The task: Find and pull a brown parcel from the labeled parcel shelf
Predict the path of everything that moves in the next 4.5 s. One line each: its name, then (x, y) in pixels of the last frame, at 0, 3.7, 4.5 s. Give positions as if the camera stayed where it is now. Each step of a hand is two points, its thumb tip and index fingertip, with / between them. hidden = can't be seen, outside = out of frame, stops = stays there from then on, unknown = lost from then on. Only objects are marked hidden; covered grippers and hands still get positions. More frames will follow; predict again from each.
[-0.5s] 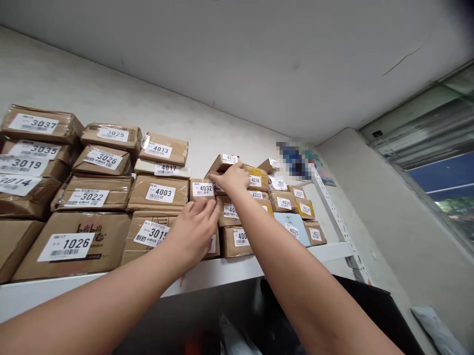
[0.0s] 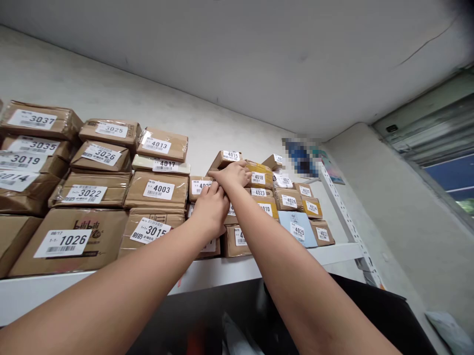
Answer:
brown parcel labeled 4006: (231, 211) (245, 205) (259, 207)
flat brown parcel labeled 4015: (227, 159) hidden (341, 105)
long brown parcel with black print: (224, 180) hidden (371, 146)
left hand: (220, 226)/(226, 197) (233, 222)/(229, 183) (232, 228)/(227, 189)

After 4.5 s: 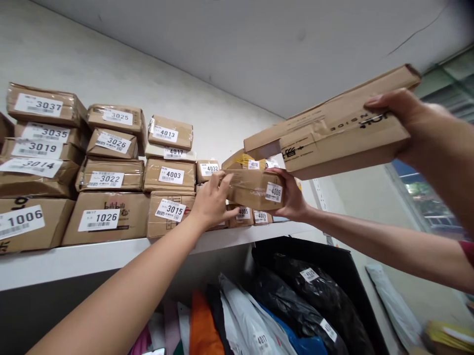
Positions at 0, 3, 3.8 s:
flat brown parcel labeled 4015: (326, 111) (243, 139) (244, 145)
long brown parcel with black print: (341, 146) (247, 167) (237, 185)
left hand: (236, 205)/(233, 175) (223, 161)/(218, 149) (221, 165)/(220, 150)
right hand: (263, 212)/(273, 171) (253, 164)/(264, 127) (236, 159)/(261, 122)

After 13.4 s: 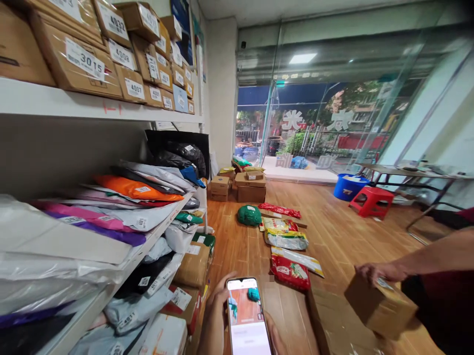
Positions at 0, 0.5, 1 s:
smartphone: (247, 318) outside outside
left hand: (226, 285)/(234, 275) outside/(239, 328) unknown

